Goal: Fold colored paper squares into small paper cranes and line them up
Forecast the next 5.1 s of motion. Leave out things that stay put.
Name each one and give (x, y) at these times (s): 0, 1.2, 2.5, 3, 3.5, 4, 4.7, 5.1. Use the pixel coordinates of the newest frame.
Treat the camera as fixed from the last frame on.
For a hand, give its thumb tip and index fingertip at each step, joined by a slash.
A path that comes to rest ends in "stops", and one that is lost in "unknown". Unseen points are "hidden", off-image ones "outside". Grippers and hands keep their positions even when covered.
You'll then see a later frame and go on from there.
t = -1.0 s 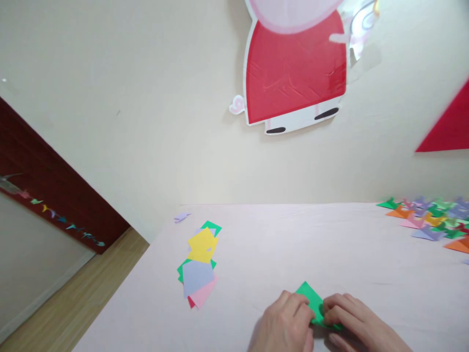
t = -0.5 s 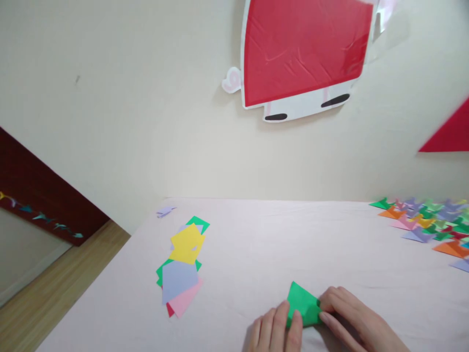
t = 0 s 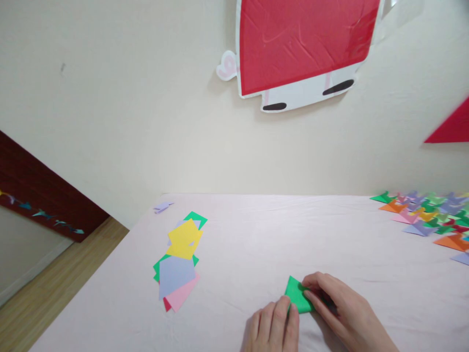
green origami paper square: (299, 297) (298, 297) (300, 298) (303, 299) (300, 298) (295, 306) (292, 313) (294, 329)
left hand: (288, 318)/(292, 306) outside/(293, 307) outside/(297, 310) outside/(304, 313) outside/(275, 310) outside/(275, 293) outside/(266, 289) outside/(272, 296)
right hand: (306, 292)/(304, 294) (306, 292)/(294, 292) (313, 308)/(296, 287) (333, 303)/(313, 284) (317, 307)/(299, 286) (314, 311)/(289, 290) (319, 319)/(293, 296) (315, 312)/(297, 317)

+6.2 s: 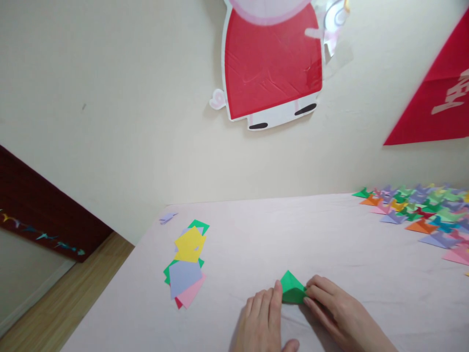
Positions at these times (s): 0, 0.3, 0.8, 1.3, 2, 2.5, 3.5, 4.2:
left hand: (299, 343)/(279, 286) (298, 343)/(287, 294) (301, 338)/(288, 291) outside/(293, 301) outside/(276, 298) outside/(275, 298) (280, 298)/(277, 268) (282, 314)/(279, 313)
right hand: (305, 297)/(302, 308) (304, 290)/(293, 281) (308, 291)/(289, 283) (306, 290)/(289, 283) (286, 292)/(281, 277) (302, 296)/(289, 268) (307, 305)/(296, 287) (300, 311)/(293, 310)

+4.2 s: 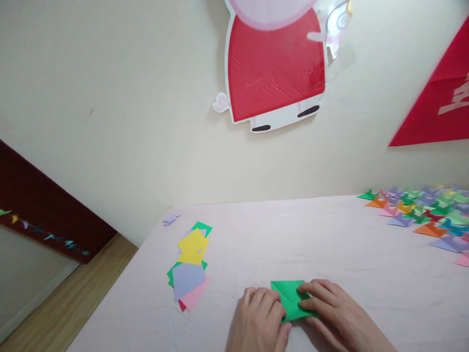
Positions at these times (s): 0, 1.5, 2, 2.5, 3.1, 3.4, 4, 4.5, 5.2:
left hand: (287, 319)/(284, 317) (291, 320)/(292, 297) (287, 318)/(289, 300) (305, 338)/(290, 300) outside/(289, 302) outside/(290, 303) (284, 338)/(279, 302) (283, 291)/(291, 274) (296, 301)/(302, 288)
right hand: (306, 316)/(298, 315) (296, 283)/(292, 287) (297, 282)/(290, 287) (296, 281)/(291, 288) (294, 292)/(290, 284) (298, 296)/(289, 278) (324, 304)/(297, 271) (314, 297)/(300, 294) (305, 311)/(283, 304)

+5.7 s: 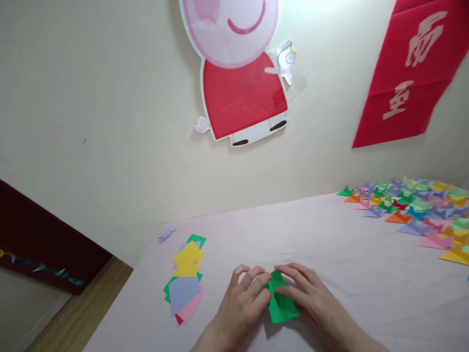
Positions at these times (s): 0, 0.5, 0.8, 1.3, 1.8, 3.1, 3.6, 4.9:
green origami paper square: (280, 299) (291, 305) (284, 296) (284, 292) stops
left hand: (271, 294)/(272, 297) (283, 320)/(284, 306) (284, 324)/(280, 306) (289, 324)/(288, 305) (284, 323)/(287, 302) (294, 327)/(287, 302) (290, 321)/(288, 302) (300, 347)/(280, 308)
right hand: (293, 296)/(275, 294) (306, 304)/(298, 305) (296, 298)/(298, 306) (286, 281)/(288, 287) (286, 278)/(286, 285) (289, 279)/(285, 281) (290, 278)/(284, 279) (310, 299)/(286, 275)

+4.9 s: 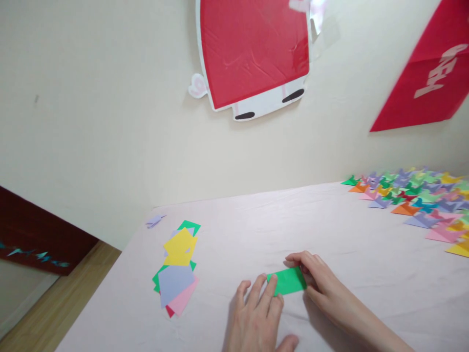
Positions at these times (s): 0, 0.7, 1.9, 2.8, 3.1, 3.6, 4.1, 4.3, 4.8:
green origami paper square: (286, 282) (275, 281) (274, 282) (268, 262) (273, 253) (265, 255) (263, 260) (265, 270) (267, 266)
left hand: (300, 338)/(280, 299) (266, 289)/(267, 280) (252, 305)/(260, 274) (268, 255)/(268, 262) (269, 253)/(262, 250) (260, 248)/(251, 237) (264, 252)/(257, 239) (264, 251)/(264, 245) (267, 257)/(267, 261)
right hand: (312, 291)/(287, 266) (287, 284)/(276, 271) (284, 292)/(275, 274) (276, 260)/(271, 263) (283, 247)/(280, 257) (277, 257)/(271, 246) (277, 261)/(272, 265) (274, 265)/(273, 271) (275, 259)/(275, 259)

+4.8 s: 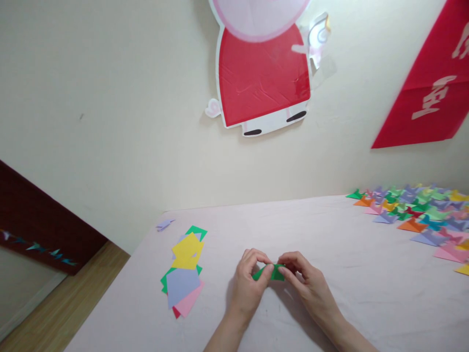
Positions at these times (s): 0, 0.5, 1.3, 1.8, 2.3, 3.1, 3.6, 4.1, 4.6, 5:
green origami paper square: (271, 273) (271, 268) (280, 259) (277, 263) (278, 273) (274, 265) (280, 269) (276, 281) (278, 282) (279, 284)
left hand: (271, 264)/(271, 268) (268, 262)/(266, 264) (269, 267)/(273, 269) (273, 269)/(277, 270) (274, 267)/(274, 273) (274, 270)/(275, 272) (278, 271)/(277, 279) (272, 284)/(272, 293) (270, 295)/(280, 285) (273, 301)/(279, 285)
right hand: (279, 267)/(279, 267) (282, 265)/(285, 272) (284, 266)/(277, 258) (280, 267)/(277, 269) (279, 270)/(285, 278) (279, 264)/(281, 272) (281, 263)/(279, 269) (273, 268)/(274, 278) (274, 266)/(270, 269) (279, 264)/(273, 261)

